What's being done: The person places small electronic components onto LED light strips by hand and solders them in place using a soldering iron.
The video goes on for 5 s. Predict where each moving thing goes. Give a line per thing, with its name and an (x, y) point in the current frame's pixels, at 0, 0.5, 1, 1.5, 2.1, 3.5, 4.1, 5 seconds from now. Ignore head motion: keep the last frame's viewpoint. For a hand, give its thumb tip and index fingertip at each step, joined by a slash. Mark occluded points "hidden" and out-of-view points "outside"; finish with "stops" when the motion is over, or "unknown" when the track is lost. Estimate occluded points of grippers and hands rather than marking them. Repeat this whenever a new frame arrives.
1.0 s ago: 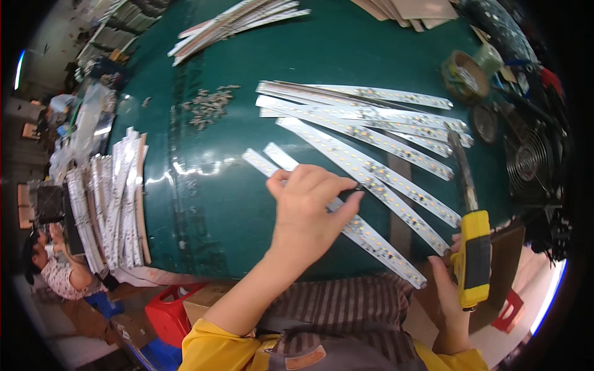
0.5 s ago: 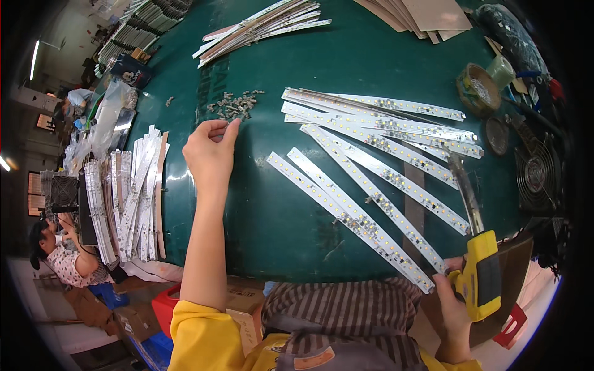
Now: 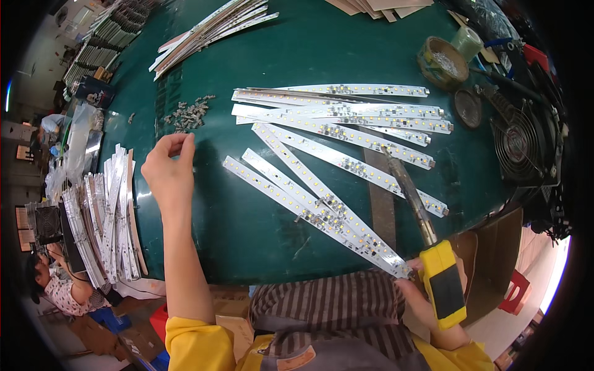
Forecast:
yellow soldering gun: (439, 267) (435, 270) (454, 252) (450, 234) (435, 234) (469, 228) (465, 216) (470, 223)
white LED strip: (325, 195) (334, 203) stops
white LED strip: (353, 166) (353, 166) (353, 166) (353, 166) (353, 166) (353, 166) (341, 170) (336, 194)
small electronic component: (189, 134) (338, 171) (335, 171) (333, 172) (337, 172) (337, 173) (333, 177) hidden
left hand: (193, 137)/(187, 137) (335, 178)/(330, 171) (333, 177)/(331, 175) (329, 180)/(326, 180) (330, 180)/(326, 179) (328, 181)/(325, 177) (195, 138)/(190, 131) (251, 142)/(246, 134)
right hand: (398, 282)/(424, 260) (394, 286)/(424, 258) (418, 274)/(436, 250) (426, 267)/(432, 240) (419, 268)/(428, 233) (428, 262)/(443, 228) (432, 232)/(449, 216) (418, 251)/(452, 222)

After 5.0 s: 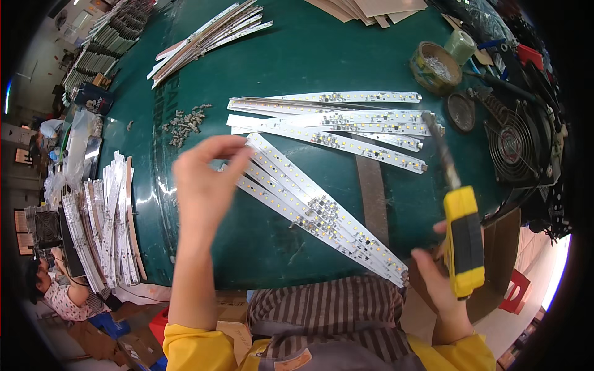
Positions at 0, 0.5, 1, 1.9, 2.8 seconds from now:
yellow soldering gun: (462, 224) (403, 161) (414, 206) (415, 236) (427, 229)
white LED strip: (329, 140) (327, 144) (326, 159) (329, 165) (329, 165)
small electronic component: (249, 145) (309, 147) (316, 172) (327, 171) (327, 172)
left hand: (243, 151)/(238, 143) (302, 154)/(298, 143) (309, 178)/(306, 168) (318, 179)/(322, 172) (321, 180)/(316, 175)
right hand: (410, 254)/(444, 224) (407, 187)/(424, 156) (412, 221)/(432, 198) (409, 247)/(431, 223) (411, 258)/(417, 235)

